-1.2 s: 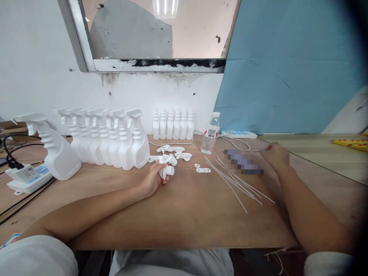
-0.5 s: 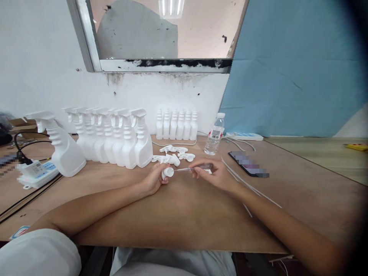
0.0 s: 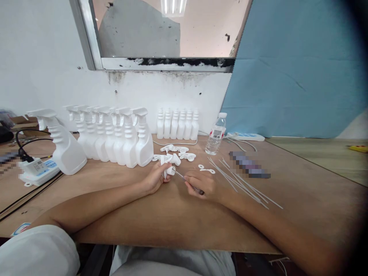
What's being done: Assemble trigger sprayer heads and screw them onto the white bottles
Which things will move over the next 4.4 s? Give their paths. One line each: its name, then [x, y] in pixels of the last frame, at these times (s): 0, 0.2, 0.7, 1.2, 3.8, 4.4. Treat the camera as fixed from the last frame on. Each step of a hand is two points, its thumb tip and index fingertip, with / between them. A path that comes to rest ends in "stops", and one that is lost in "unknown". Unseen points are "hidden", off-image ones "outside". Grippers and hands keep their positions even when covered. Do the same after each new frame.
slim metal screwdriver: [196, 172] [196, 174] [189, 174] [194, 191] hidden [202, 130]
white trigger sprayer head: [42, 117] [42, 117] [42, 117] [42, 117] [129, 116] [186, 120]
white plastic bottle: [68, 151] [68, 151] [68, 151] [68, 151] [128, 182] [173, 176]
white ring gasket: hidden hidden [166, 173] [172, 171] [198, 175] [198, 175]
left hand: [174, 164]/[169, 166] [173, 166]/[168, 168] [169, 167]/[168, 168] [175, 163]/[171, 169] [125, 117]/[139, 107] [183, 118]/[183, 100]

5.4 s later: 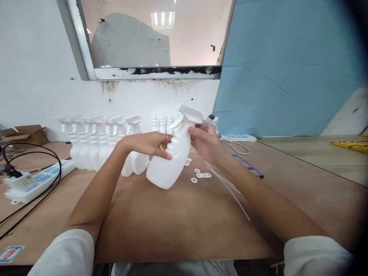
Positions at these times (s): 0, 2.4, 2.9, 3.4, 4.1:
slim metal screwdriver: [206, 123] hidden hidden [311, 92] [257, 116]
white trigger sprayer head: [189, 117] hidden hidden [363, 45] [234, 108]
white plastic bottle: [170, 159] [157, 122] [151, 126] [148, 130] [148, 130]
left hand: [174, 159]/[176, 152] [157, 130]/[151, 125] [155, 131]/[149, 130] [154, 135]/[147, 131] [194, 191]/[192, 184]

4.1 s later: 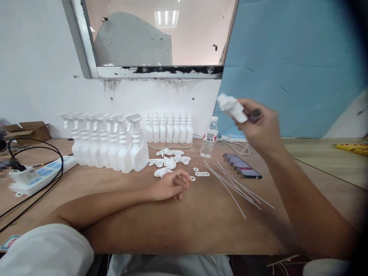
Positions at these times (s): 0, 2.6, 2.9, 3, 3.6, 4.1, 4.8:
slim metal screwdriver: [254, 115] [191, 200] [192, 199] [204, 194] [220, 151] [208, 167] [201, 199]
white trigger sprayer head: [232, 107] [173, 179] [173, 179] [166, 173] [172, 179] [168, 180] [173, 184]
thin white dip tube: hidden hidden hidden [221, 162] [236, 172] [245, 182] [245, 182]
left hand: [191, 188]/[189, 181] [179, 178]/[176, 179] [178, 175]/[175, 178] [171, 165]/[170, 172] [172, 169]/[175, 173] [174, 168]/[173, 175] [179, 170]/[176, 180]
right hand: [229, 117]/[227, 110] [178, 186]/[193, 193] [178, 185]/[194, 192] [184, 181]/[206, 188] [214, 150]/[217, 155] [201, 160]/[199, 166] [190, 188]/[190, 194]

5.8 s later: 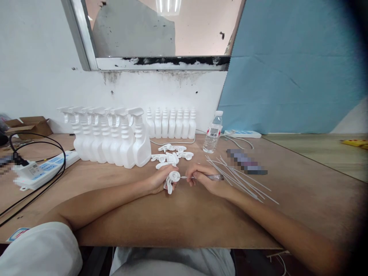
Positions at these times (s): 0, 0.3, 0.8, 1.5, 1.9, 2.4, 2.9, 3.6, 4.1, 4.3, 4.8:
slim metal screwdriver: [202, 177] [197, 186] [203, 190] [210, 174] [211, 162] [212, 163] [209, 130] [248, 95] [226, 98] [205, 108] [189, 114]
white trigger sprayer head: [173, 180] [170, 177] [173, 176] [178, 174] [181, 177] [177, 175] stops
white trigger sprayer head: [136, 115] [136, 115] [136, 115] [136, 115] [136, 115] [136, 115] [136, 115] [139, 114] [141, 113] [142, 112] [154, 102]
white plastic bottle: [141, 146] [141, 146] [141, 146] [141, 146] [141, 146] [141, 146] [141, 146] [141, 146] [141, 146] [141, 146] [159, 153]
white ring gasket: [175, 176] [172, 172] [183, 180] [202, 195] [198, 178] stops
right hand: [192, 172]/[189, 182] [187, 181]/[176, 178] [189, 180]/[178, 177] [199, 163]/[205, 184] [196, 159]/[203, 173] [198, 158]/[202, 173] [192, 125]/[195, 143] [246, 66]/[211, 108] [218, 74]/[201, 112] [190, 94]/[187, 119] [168, 120]/[169, 118]

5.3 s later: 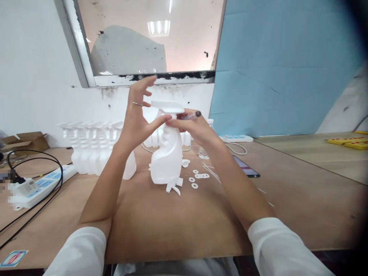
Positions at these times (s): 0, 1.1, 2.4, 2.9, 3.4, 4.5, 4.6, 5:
slim metal screwdriver: [189, 117] [200, 114] hidden hidden [353, 51] [214, 107] [210, 109] [211, 123]
white trigger sprayer head: [168, 109] [184, 97] hidden hidden outside [183, 103] [182, 103] [168, 105]
white plastic bottle: [167, 156] [166, 143] [193, 129] [189, 136] [183, 137] stops
left hand: [167, 114]/[161, 88] [165, 152]/[159, 140] [183, 125]/[186, 123] [186, 136]/[183, 134] [183, 136]/[180, 132] [188, 103]/[180, 110] [186, 103]/[178, 109] [170, 98]/[168, 102]
right hand: [166, 122]/[171, 121] [181, 114]/[176, 113] unknown

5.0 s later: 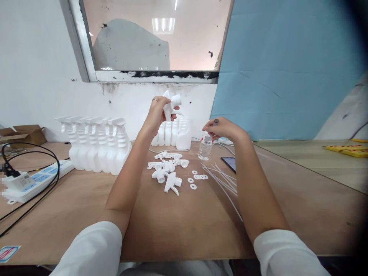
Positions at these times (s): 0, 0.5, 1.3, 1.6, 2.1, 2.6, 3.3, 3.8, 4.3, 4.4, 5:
slim metal screwdriver: [213, 123] [228, 113] [207, 115] [201, 119] [192, 120] [199, 116] [190, 124] [189, 125] [192, 123] [192, 123] [187, 128]
white trigger sprayer head: [171, 103] [169, 106] [177, 124] [175, 123] [171, 120] [170, 120] stops
left hand: [173, 95]/[171, 100] [171, 89]/[172, 102] [180, 118]/[179, 122] [180, 118]/[176, 122] [173, 113]/[170, 118] [174, 113]/[170, 117] [172, 110]/[171, 116] stops
right hand: [201, 131]/[203, 131] [212, 105]/[210, 115] [192, 111]/[195, 119] [189, 118]/[191, 124] [183, 117]/[186, 123] [188, 110]/[192, 118] [178, 121]/[171, 124] [177, 123]/[170, 123] [180, 118]/[173, 124] [180, 118]/[173, 123] [176, 123]/[168, 123]

